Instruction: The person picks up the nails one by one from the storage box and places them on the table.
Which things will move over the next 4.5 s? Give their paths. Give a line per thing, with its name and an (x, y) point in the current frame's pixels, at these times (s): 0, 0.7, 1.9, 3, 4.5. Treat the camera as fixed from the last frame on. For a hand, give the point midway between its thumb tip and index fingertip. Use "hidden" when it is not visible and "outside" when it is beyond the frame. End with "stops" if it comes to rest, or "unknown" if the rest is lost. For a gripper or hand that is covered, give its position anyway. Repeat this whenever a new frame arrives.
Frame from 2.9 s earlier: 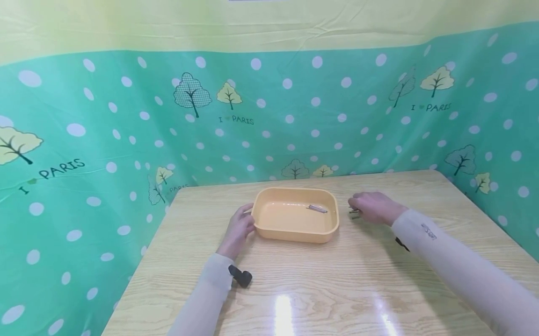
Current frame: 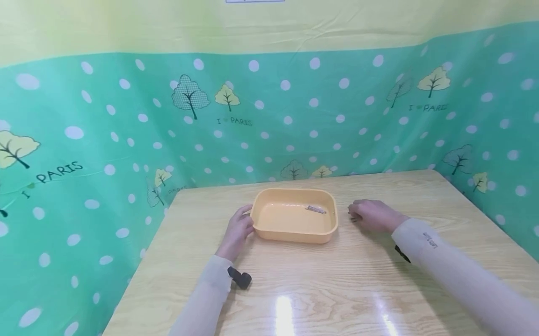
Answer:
left hand: (250, 214) (248, 214) (248, 214) (250, 215) (262, 193)
right hand: (355, 221) (342, 215) (332, 210) (334, 210) (336, 208)

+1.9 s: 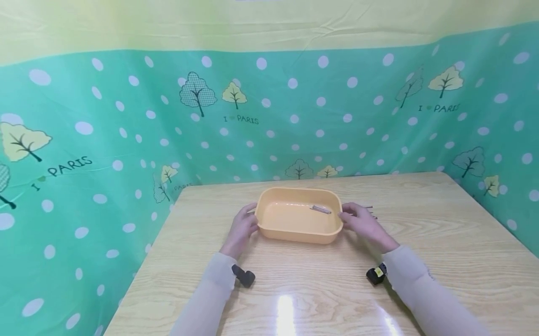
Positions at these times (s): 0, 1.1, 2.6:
left hand: (253, 213) (255, 214) (267, 192)

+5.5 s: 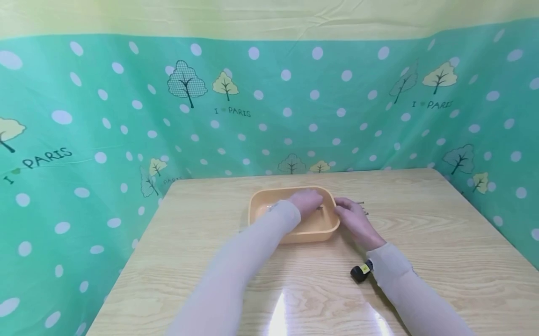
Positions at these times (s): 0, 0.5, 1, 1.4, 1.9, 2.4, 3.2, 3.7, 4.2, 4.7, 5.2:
thin metal nail: hidden hidden hidden hidden hidden (314, 200) (299, 204) (288, 206) (270, 201) (251, 202) (239, 205)
left hand: (320, 206) (317, 209) (318, 208) (318, 207) (311, 203) (305, 201) (290, 205) (281, 208) (264, 203) (246, 204) (232, 208)

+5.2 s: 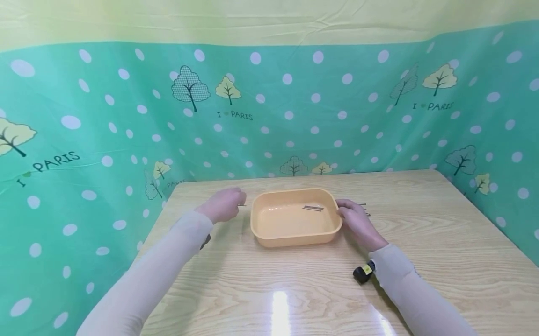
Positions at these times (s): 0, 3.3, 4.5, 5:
thin metal nail: (241, 205) (231, 219) stops

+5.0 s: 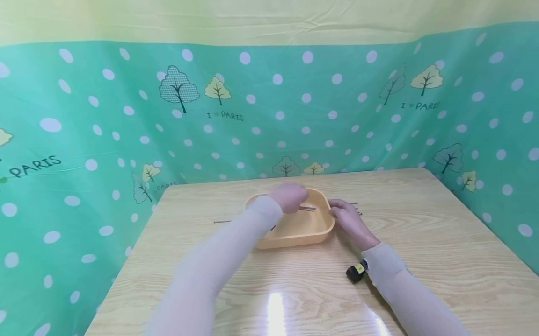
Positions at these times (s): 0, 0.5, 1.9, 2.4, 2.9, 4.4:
thin metal nail: (307, 210) (307, 210) hidden hidden (309, 205) (280, 205)

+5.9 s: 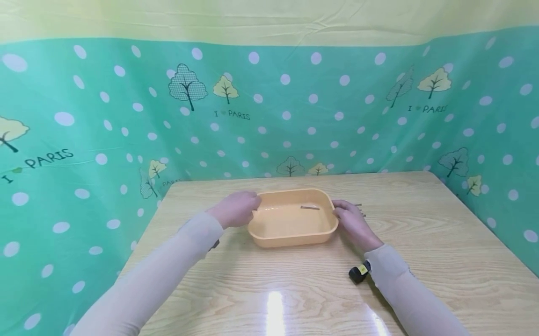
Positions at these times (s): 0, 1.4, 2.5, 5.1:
thin metal nail: (253, 211) (233, 219) stops
left hand: (249, 212) (229, 221) (229, 225) unknown

